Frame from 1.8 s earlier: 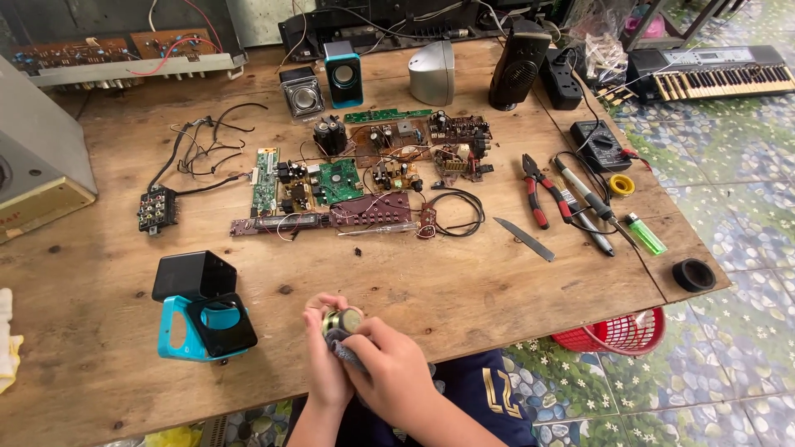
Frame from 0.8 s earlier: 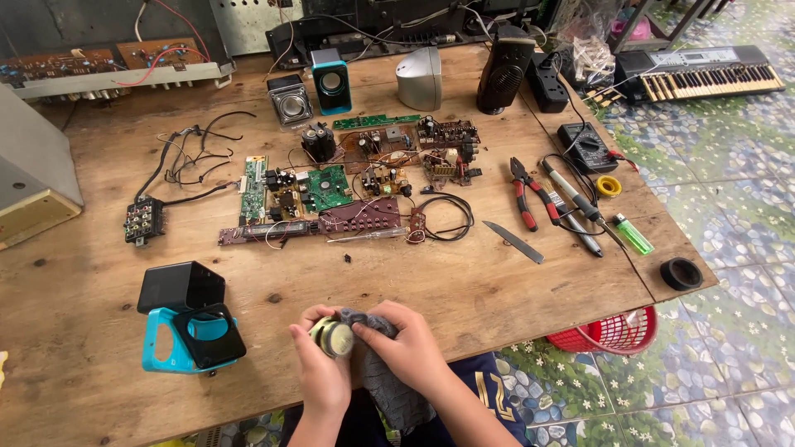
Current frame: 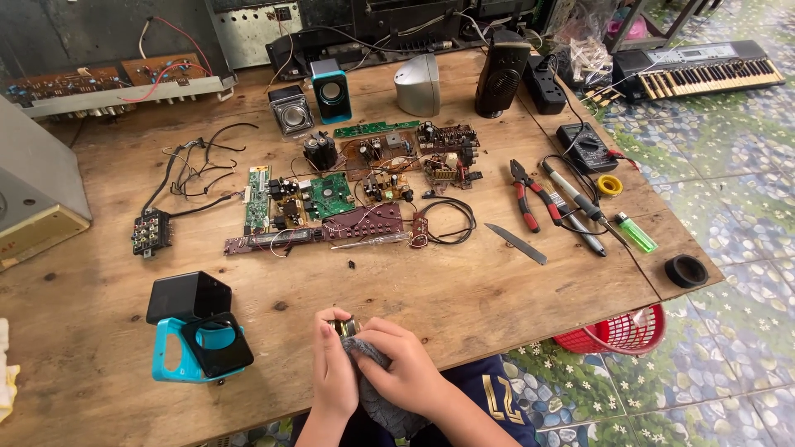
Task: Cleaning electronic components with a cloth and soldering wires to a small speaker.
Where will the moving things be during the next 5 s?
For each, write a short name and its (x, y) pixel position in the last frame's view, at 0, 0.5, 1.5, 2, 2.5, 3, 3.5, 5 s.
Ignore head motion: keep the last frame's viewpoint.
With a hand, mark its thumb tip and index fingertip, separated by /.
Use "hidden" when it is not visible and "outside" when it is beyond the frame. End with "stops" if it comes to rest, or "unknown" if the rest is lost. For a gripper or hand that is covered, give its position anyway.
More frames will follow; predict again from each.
small round speaker driver: (347, 329) (349, 323) (343, 334) (332, 345) (356, 332) (330, 338) (337, 326) (336, 342)
left hand: (325, 327)/(349, 323) (350, 331)/(353, 310) (318, 325)/(342, 324) (307, 339)/(325, 336) (344, 328)/(364, 325) (310, 350)/(325, 321) (326, 327)/(341, 312) (340, 344)/(329, 328)
right hand: (355, 351)/(351, 351) (366, 330)/(358, 323) (354, 353)/(340, 352) (361, 345)/(346, 335) (365, 341)/(365, 332) (349, 349)/(350, 343) (352, 350)/(343, 345) (352, 348)/(373, 359)

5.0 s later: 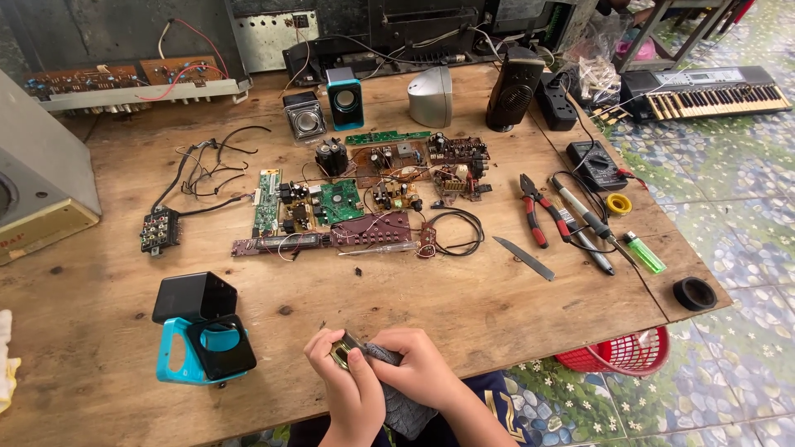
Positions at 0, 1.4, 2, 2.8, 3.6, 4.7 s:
small round speaker driver: (345, 351) (339, 335) (339, 336) (334, 335) (364, 340) (361, 341)
grey cloth: (400, 400) (396, 387) (396, 390) (416, 375) (392, 397) (408, 375)
left hand: (349, 353)/(339, 337) (316, 323)/(330, 319) (313, 325)/(327, 321) (308, 324)/(322, 320) (345, 337)/(371, 329) (336, 327)/(369, 310)
right hand: (361, 358)/(382, 370) (363, 346)/(359, 336) (364, 354)/(353, 347) (407, 313)/(405, 312) (359, 371)/(350, 365) (407, 308)/(401, 312)

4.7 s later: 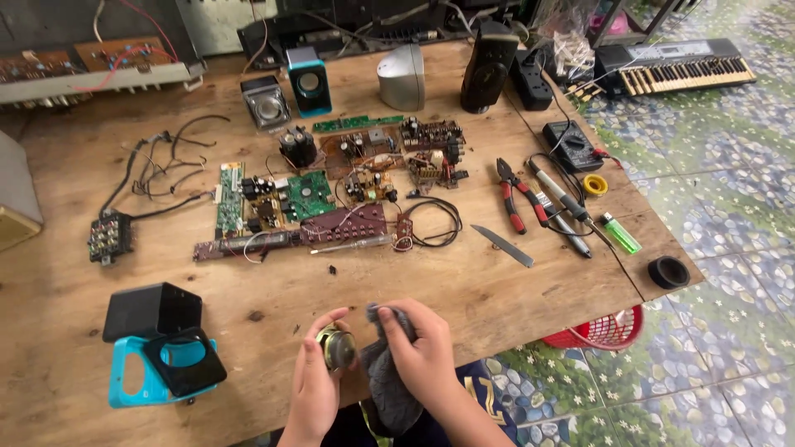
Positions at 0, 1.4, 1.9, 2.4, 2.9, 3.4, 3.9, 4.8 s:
small round speaker driver: (337, 348) (313, 338) (309, 341) (316, 337) (317, 337) (330, 328) outside (130, 399)
grey cloth: (389, 376) (393, 368) (393, 368) (409, 397) (431, 389) stops
left hand: (309, 336)/(345, 313) (278, 326)/(320, 311) (275, 328)/(316, 313) (278, 325)/(319, 311) (279, 323)/(318, 308) (328, 345)/(309, 309) (82, 440)/outside outside
right hand: (382, 312)/(377, 315) outside outside outside (373, 437)/(363, 413) (381, 419)/(389, 410) (385, 418)/(398, 417) (390, 422)/(399, 414)

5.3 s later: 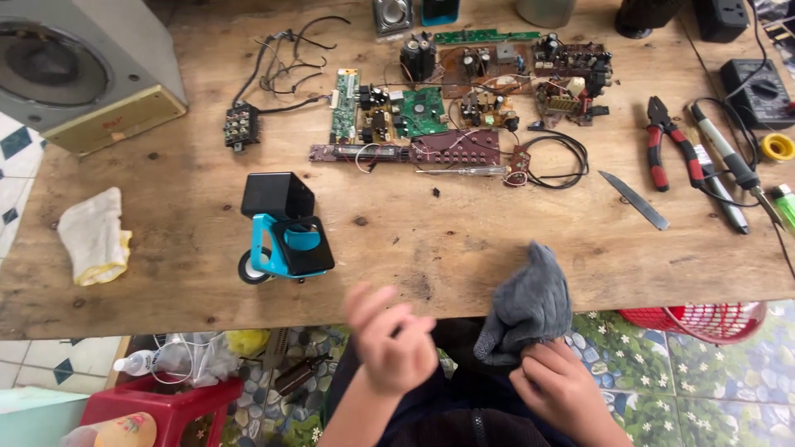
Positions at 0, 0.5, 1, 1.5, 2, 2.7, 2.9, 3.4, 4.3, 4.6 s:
grey cloth: (528, 308) (539, 336) (529, 351) (530, 352) (529, 354) (520, 341) stops
coiled black cable: (556, 159) (556, 159) (556, 159) (568, 158) (584, 161) (574, 166) (572, 166) (575, 168) (565, 130) (581, 124)
small brown circuit board: (518, 168) (518, 168) (518, 168) (518, 168) (547, 159) (545, 163) (546, 161) (542, 159) (527, 133) (538, 131)
left hand: (408, 325)/(423, 328) (517, 359)/(532, 350) (499, 335)/(511, 325) (501, 340)/(513, 339) (497, 341)/(511, 340) (486, 200)/(490, 189) (480, 169)/(476, 150) (481, 162)/(472, 145) (482, 153)/(474, 139) (483, 152)/(476, 140)
right hand: (516, 363)/(534, 382) (534, 387)/(546, 389) (603, 217)/(600, 201) (567, 183)/(566, 180) (598, 175)/(600, 168) (564, 173)/(573, 166) (568, 169)/(569, 170) (575, 170)/(578, 165) (559, 162)/(555, 135) (608, 141)/(583, 122)

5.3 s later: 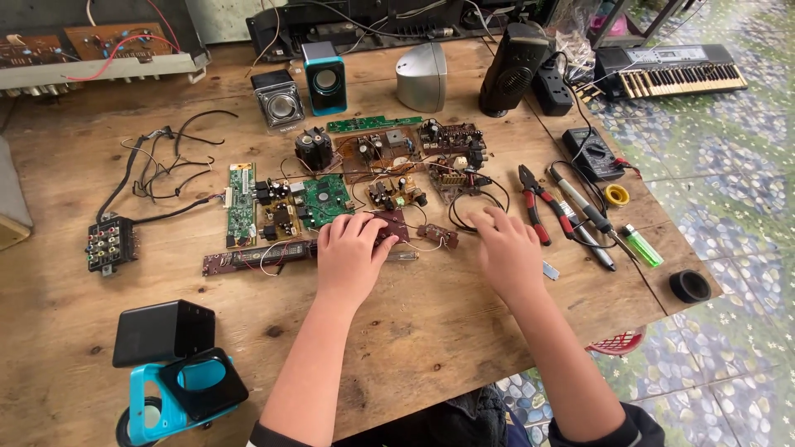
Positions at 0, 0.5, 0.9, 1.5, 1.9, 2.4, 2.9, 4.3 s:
grey soldering iron: (580, 202) (577, 200) (581, 193) (596, 236) (574, 251) (589, 308) (556, 330) (501, 280)
left hand: (392, 238)/(383, 227) (392, 238)/(382, 227) (391, 238)/(382, 228) (390, 236)/(384, 227) (385, 234)/(385, 229) (374, 242)/(388, 227) (376, 242)/(390, 228) outside
right hand: (488, 238)/(473, 217) (596, 217)/(599, 203) (595, 214)/(596, 214) (573, 246)/(578, 243) (555, 256)/(542, 252) (572, 320)/(569, 338) (527, 370)/(537, 359) (484, 302)/(475, 289)

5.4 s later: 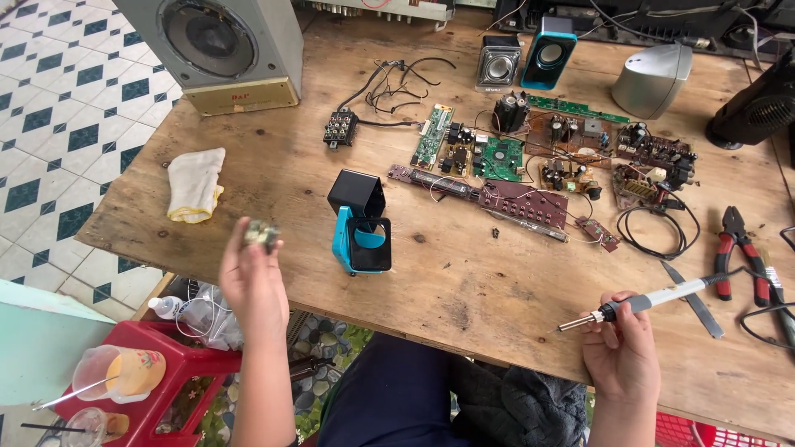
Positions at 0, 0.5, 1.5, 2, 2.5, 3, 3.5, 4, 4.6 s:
small round speaker driver: (261, 236) (480, 285) (502, 282) (498, 277) (502, 278) (499, 269) (504, 274) (499, 270) (495, 266)
grey soldering iron: (652, 299) (681, 321) (634, 324) (636, 323) (632, 322) (643, 326) (636, 325) (635, 324) (629, 327)
left hand: (261, 247)/(255, 224) (464, 283)/(487, 278) (496, 277)/(507, 270) (489, 271)/(500, 266) (505, 279)/(506, 261) (495, 275)/(492, 266) (503, 281)/(499, 268) (494, 275)/(494, 264) (491, 274)/(485, 265)
right hand: (624, 308)/(620, 299) (640, 319)/(648, 306) (587, 321)/(595, 313) (589, 320)/(597, 312) (586, 315)/(595, 311) (599, 316)/(612, 316) (590, 313)/(603, 312) (591, 312)/(603, 311) (584, 320)/(596, 318)

